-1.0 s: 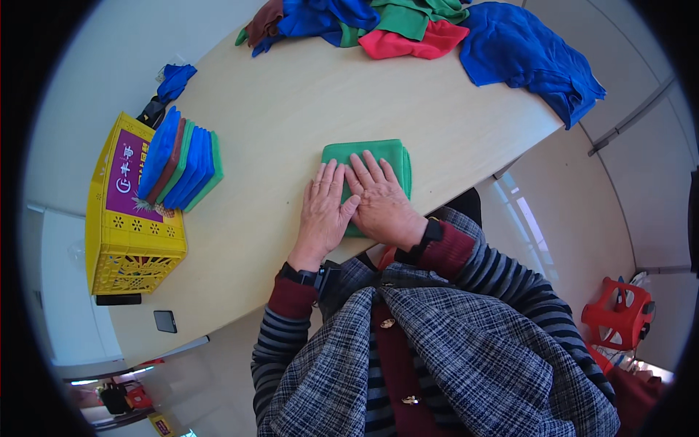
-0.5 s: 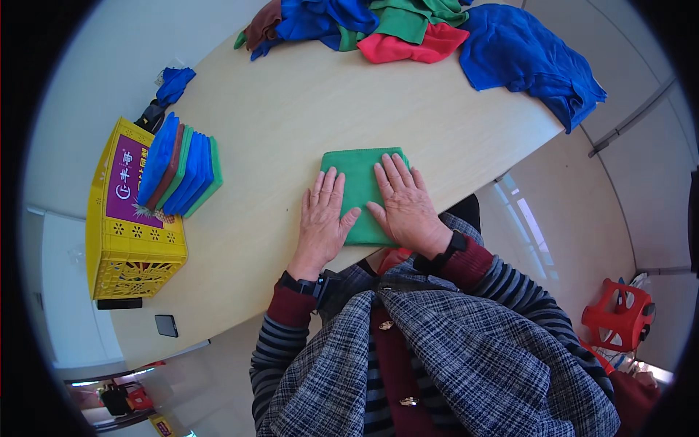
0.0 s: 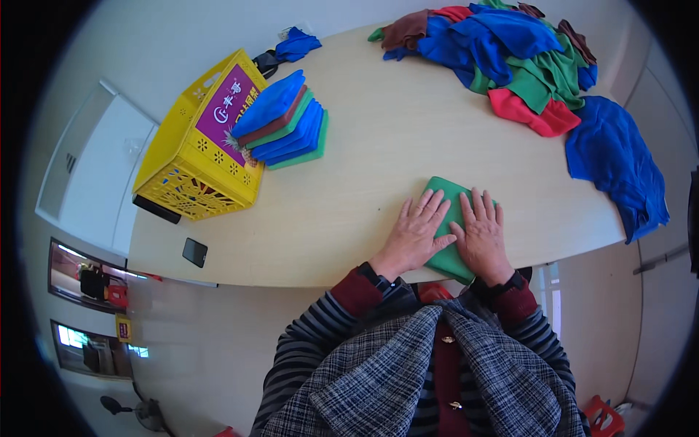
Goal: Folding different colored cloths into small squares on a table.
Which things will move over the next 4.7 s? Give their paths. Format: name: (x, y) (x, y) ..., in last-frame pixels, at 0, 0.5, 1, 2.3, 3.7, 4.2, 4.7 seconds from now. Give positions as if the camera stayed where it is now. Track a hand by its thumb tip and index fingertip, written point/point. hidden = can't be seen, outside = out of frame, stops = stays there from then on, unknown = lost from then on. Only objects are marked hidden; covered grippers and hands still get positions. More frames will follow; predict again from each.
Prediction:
folded green cloth: (453, 224) (434, 231) (416, 255) (432, 235) (267, 91) (259, 94) (258, 102)
left hand: (453, 238)/(445, 201) (379, 268)/(380, 262) (382, 260)/(373, 244) (414, 286)/(425, 253) (244, 98)/(254, 93) (240, 103)/(251, 100) (337, 202)/(343, 204)
right hand: (453, 224)/(466, 194) (447, 222)/(460, 194) (419, 238)/(422, 206) (458, 266)/(445, 237) (478, 249)/(480, 226) (472, 246)/(474, 225) (556, 143)/(552, 146)

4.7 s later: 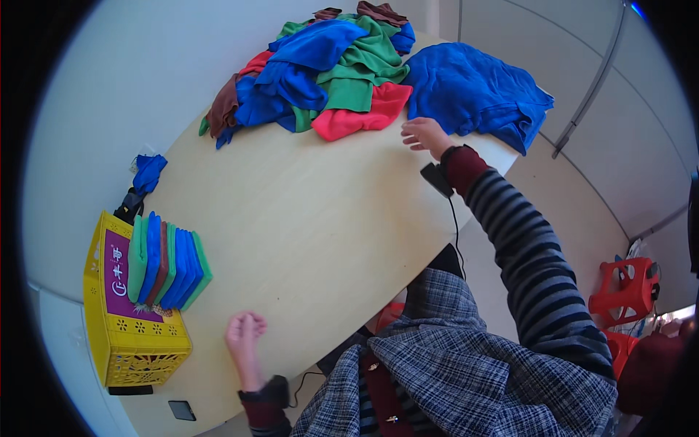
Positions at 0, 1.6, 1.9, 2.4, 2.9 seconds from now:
red cloth: (363, 115) (304, 265) (301, 277) (295, 222) (283, 199)
left hand: (245, 315)/(251, 313) (256, 283)/(263, 273) (249, 275)/(251, 271) (193, 279)/(189, 274) (153, 216)/(152, 213)
right hand: (399, 129)/(398, 133) (325, 278)/(320, 261) (310, 261)/(306, 263) (339, 134)/(326, 131) (325, 63)/(327, 68)

